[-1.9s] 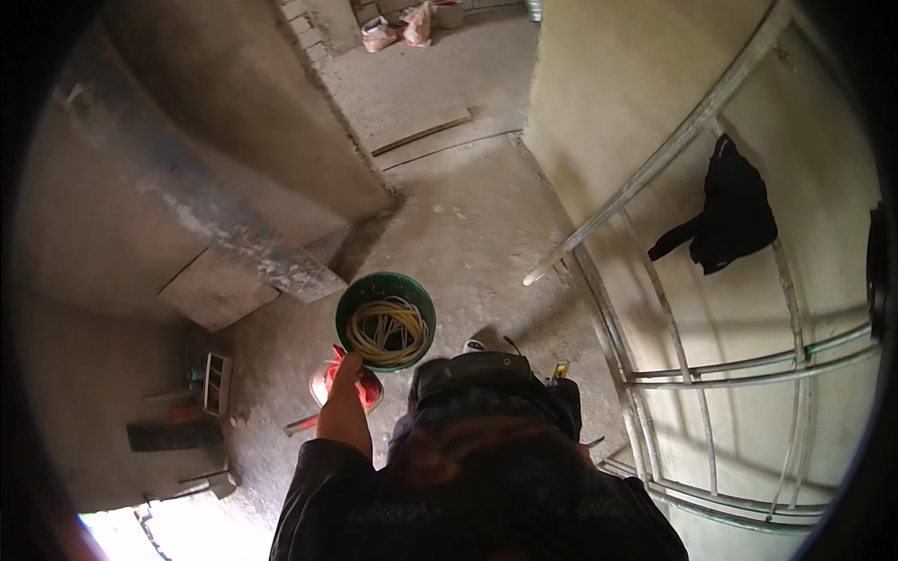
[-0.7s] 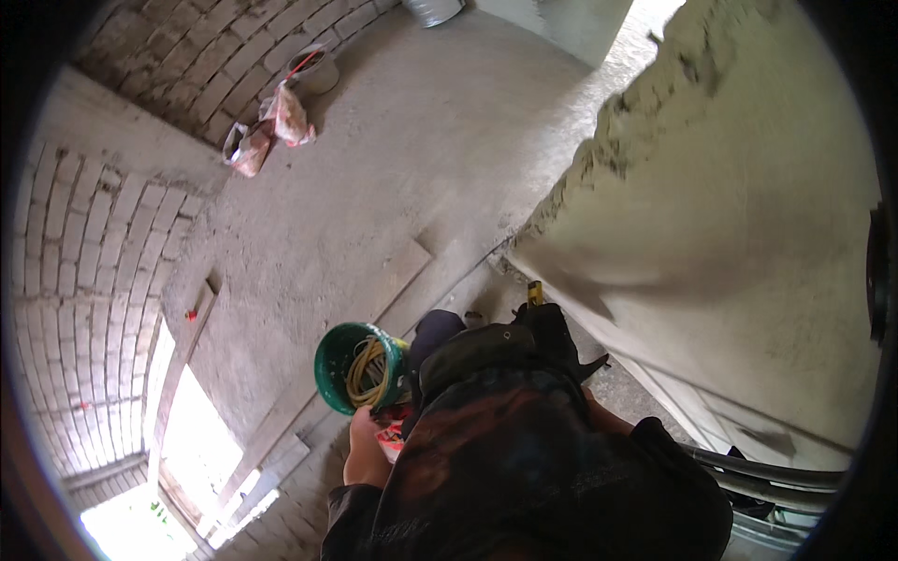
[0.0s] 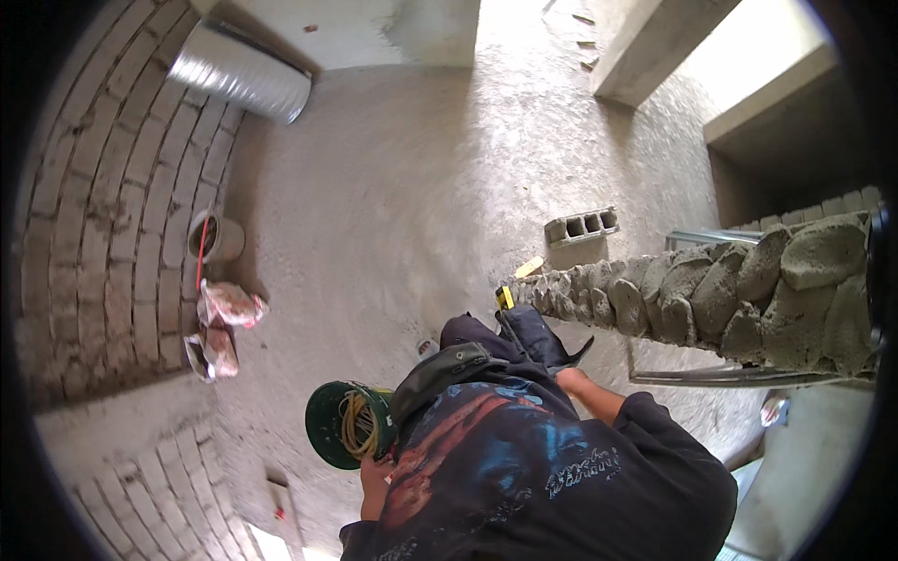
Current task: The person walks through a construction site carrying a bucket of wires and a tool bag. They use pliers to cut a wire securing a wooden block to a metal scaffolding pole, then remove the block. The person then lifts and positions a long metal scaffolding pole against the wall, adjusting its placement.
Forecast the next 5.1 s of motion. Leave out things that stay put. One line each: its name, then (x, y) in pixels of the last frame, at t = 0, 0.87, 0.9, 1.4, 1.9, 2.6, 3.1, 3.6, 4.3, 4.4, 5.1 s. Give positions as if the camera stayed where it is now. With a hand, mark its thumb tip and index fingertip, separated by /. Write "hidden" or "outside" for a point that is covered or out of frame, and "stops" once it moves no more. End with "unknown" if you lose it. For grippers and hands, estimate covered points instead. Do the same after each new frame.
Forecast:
green plastic bucket: (348, 424) (357, 127) (368, 115) (498, 55) (598, 72) (667, 125) (678, 140) (672, 141) (675, 140) (675, 143) (669, 215)
black tool bag with yellow level: (532, 337) (512, 237) (516, 232) (541, 216) (553, 221) (595, 200) (585, 186) (609, 219) (630, 259) stops
white pail with red bag: hidden hidden hidden (438, 76) (538, 57) (625, 93) (645, 99) (635, 99) (633, 102) (634, 105) (647, 174)
coil of yellow hose and white wire: (358, 424) (356, 141) (367, 129) (489, 63) (588, 75) (657, 125) (669, 139) (662, 140) (665, 138) (666, 141) (661, 213)
left hand: (392, 462)/(385, 446) (329, 183)/(336, 174) (337, 168)/(343, 161) (459, 65)/(455, 73) (558, 62)/(555, 67) (639, 107)/(636, 109) (656, 114)/(652, 114) (648, 117)/(643, 117) (643, 111)/(638, 113) (644, 114)/(639, 116) (649, 190)/(643, 188)
right hand: (555, 387)/(559, 386) (496, 258)/(501, 267) (498, 251)/(502, 260) (511, 204)/(510, 213) (534, 194)/(530, 203) (581, 157)/(572, 162) (580, 149)/(574, 148) (609, 191)/(604, 195) (617, 240)/(614, 244) (603, 231)/(597, 232) (630, 200)/(628, 207)

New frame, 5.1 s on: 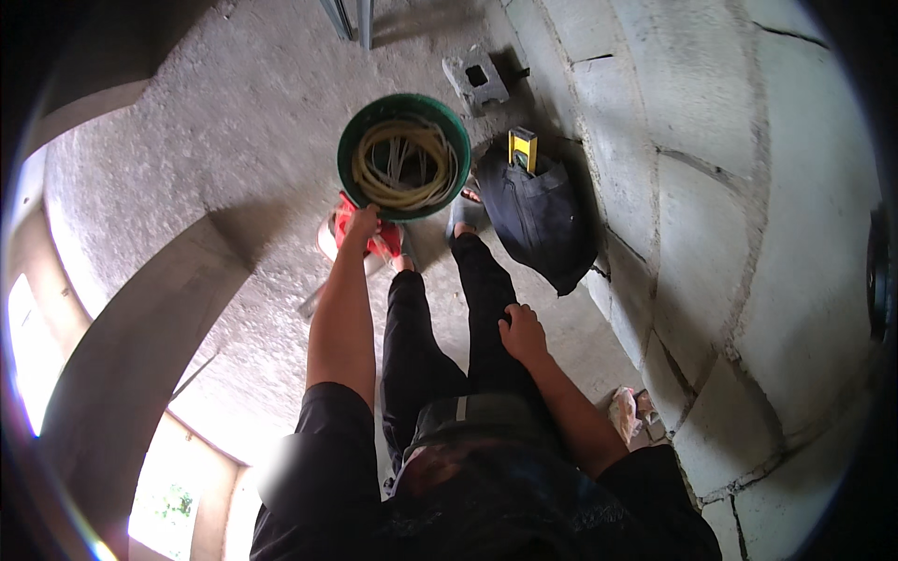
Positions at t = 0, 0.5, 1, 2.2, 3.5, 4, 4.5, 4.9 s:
green plastic bucket: (404, 156) (427, 135) stops
white pail with red bag: (359, 234) (362, 224) (321, 158) (348, 91) stops
coil of yellow hose and white wire: (404, 164) (430, 133) (430, 133) (438, 143) (501, 134) (469, 106) (432, 123) (432, 123)
yellow-handled cutting pliers: hidden hidden hidden hidden hidden (395, 166) (319, 272) (221, 421)
left hand: (374, 203)/(379, 213) (344, 222)/(349, 223) (303, 159)/(306, 162) (395, 205)/(399, 199) (449, 141)/(452, 129) (443, 148)/(444, 137) (335, 256)/(329, 259) (211, 423)/(232, 407)
right hand: (502, 321)/(510, 310) (498, 317)/(506, 308) (497, 300)/(505, 295) (406, 172)/(431, 167) (457, 81)/(446, 88) (441, 80)/(443, 98) (376, 202)/(387, 181) (267, 456)/(236, 424)

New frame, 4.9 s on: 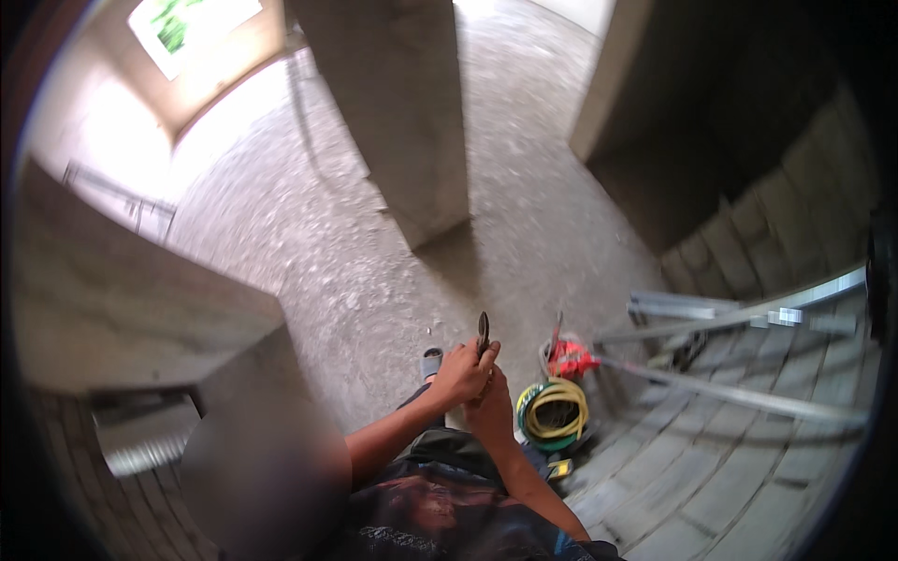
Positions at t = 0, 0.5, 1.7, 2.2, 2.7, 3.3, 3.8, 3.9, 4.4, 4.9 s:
yellow-handled cutting pliers: (483, 351) (322, 211) (165, 122) (154, 146) (115, 197) (94, 242) (86, 256) (84, 259) (78, 263) (76, 265)
left hand: (493, 349)/(482, 355) (280, 329)/(283, 331) (257, 282)/(265, 290) (219, 258)/(225, 265) (158, 253)/(161, 257) (89, 242)/(95, 238) (85, 256)/(87, 255) (84, 257)/(86, 257) (74, 259)/(77, 255) (72, 263)/(74, 258)
right hand: (462, 389)/(483, 366) (320, 243)/(332, 201) (166, 131)/(165, 122) (154, 154)/(155, 154) (117, 198)/(118, 201) (96, 239)/(98, 243) (87, 250)/(89, 250) (84, 252)/(86, 251) (77, 255)/(78, 253) (75, 257)/(74, 254)

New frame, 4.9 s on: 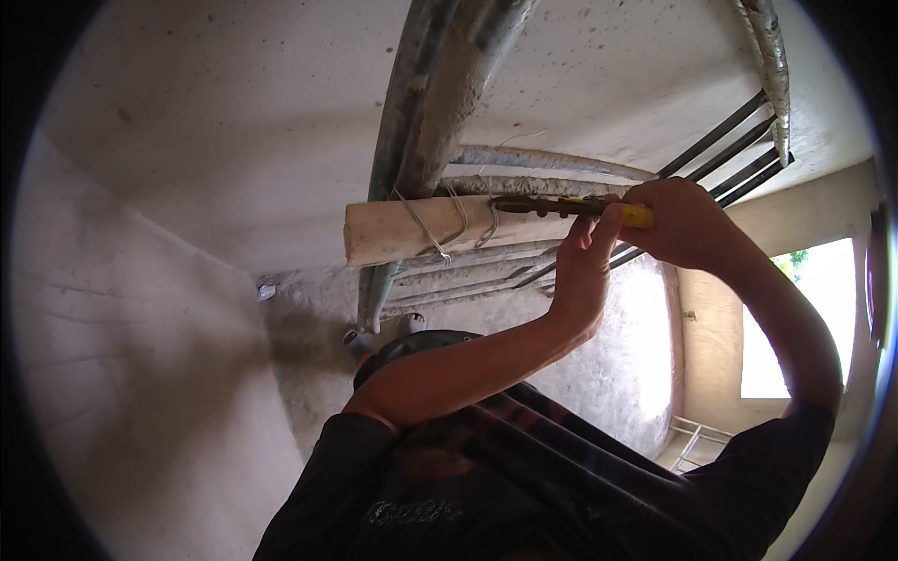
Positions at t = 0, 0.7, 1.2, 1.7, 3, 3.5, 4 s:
yellow-handled cutting pliers: (578, 208) (570, 224) (573, 221) (545, 204) (542, 199) (549, 186) (536, 185)
left hand: (610, 207)/(621, 203) (607, 230)/(610, 224) (608, 236)/(600, 218) (584, 204)/(592, 201) (584, 201)/(591, 191) (587, 185)/(600, 176) (570, 182)/(586, 177)
right hand: (621, 237)/(638, 219) (603, 254)/(605, 237) (601, 263)/(607, 247) (598, 234)/(611, 220) (598, 227)/(614, 212) (612, 208)/(623, 191) (602, 210)/(611, 187)

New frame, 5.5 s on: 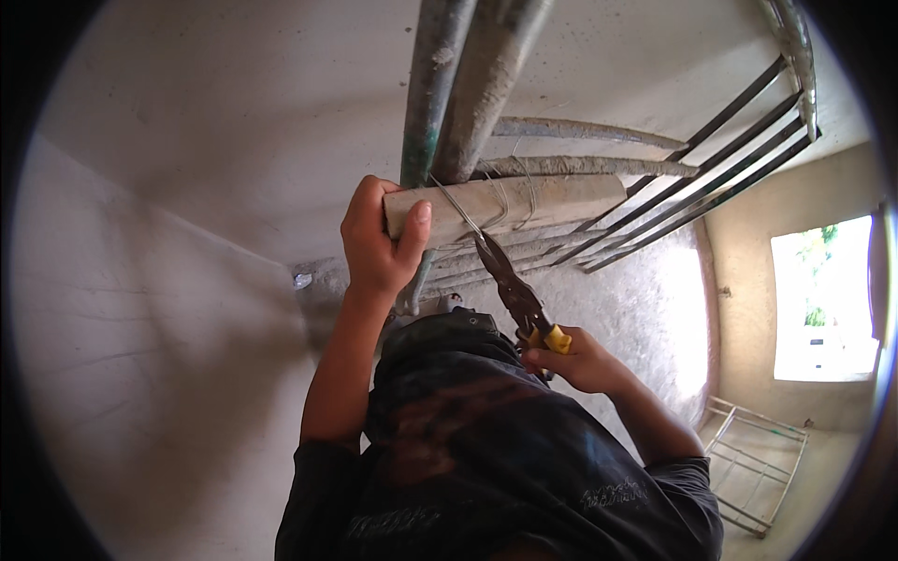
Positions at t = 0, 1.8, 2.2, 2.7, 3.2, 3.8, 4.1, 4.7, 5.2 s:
yellow-handled cutting pliers: (522, 302) (417, 296) (421, 289) (557, 333) (738, 247) (669, 200) (641, 162) (723, 199) (670, 195)
wooden block with nails: (502, 205) (508, 184) (508, 185) (504, 186) (498, 184) (504, 191) (492, 199) (495, 207) (490, 213)
left hand: (426, 198)/(400, 201) (428, 185)/(402, 180) (429, 186)/(403, 181) (438, 203)/(404, 192) (412, 182)/(398, 188) (420, 198)/(404, 195) (420, 216)/(401, 206) (432, 233)/(410, 218) (442, 264)/(416, 241)
right hand: (530, 354)/(527, 351) (385, 311)/(367, 315) (388, 304)/(371, 318) (521, 341)/(513, 352) (688, 267)/(679, 267) (641, 227)/(641, 224) (644, 218)/(651, 214) (649, 226)/(652, 221) (638, 252)/(647, 248)

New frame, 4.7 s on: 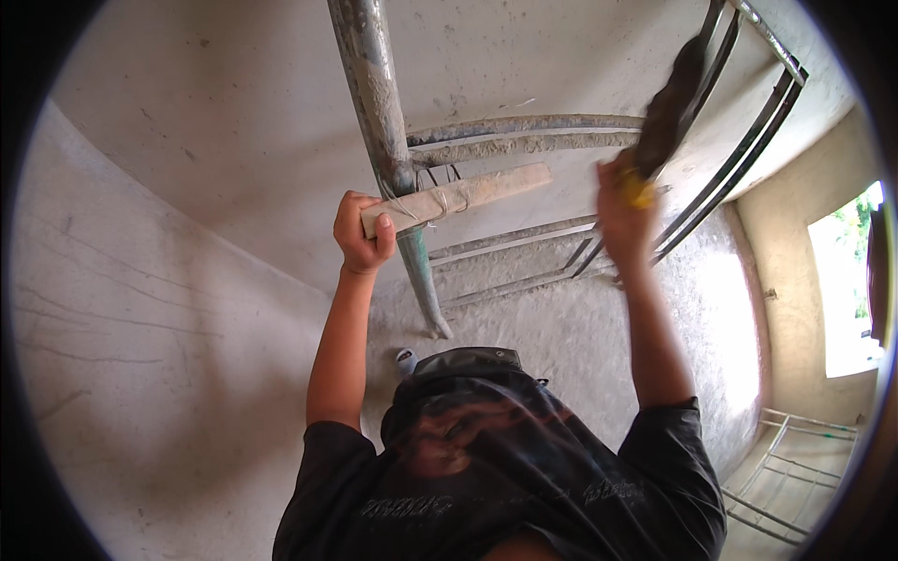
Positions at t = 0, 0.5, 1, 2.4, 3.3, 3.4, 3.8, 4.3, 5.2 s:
yellow-handled cutting pliers: (659, 137) (598, 148) (589, 236) (549, 159) (434, 467) (434, 480) (481, 511) (504, 522) hidden
wooden block with nails: (455, 198) (454, 205) (456, 196) (380, 455) (358, 441) (362, 458) (423, 501) (451, 517) (453, 504)
metal tie wire: (420, 216) (420, 216) (420, 216) (420, 216) (420, 216) (441, 267) (418, 255) (472, 251) (428, 251)
left hand: (389, 215)/(377, 208) (405, 243)/(383, 225) (404, 260)/(370, 229) (405, 508)/(381, 494) (443, 482)/(416, 472) (436, 491)/(415, 487) (470, 511)/(470, 516) (497, 518)/(498, 522) (497, 510)/(500, 516)
right hand: (586, 184)/(593, 179) (578, 209)/(591, 205) (561, 275)/(569, 275) (516, 201)/(516, 183) (446, 258)/(450, 242) (436, 269)/(440, 253) (402, 291)/(402, 282) (462, 233)/(460, 231) (418, 240)/(421, 235)

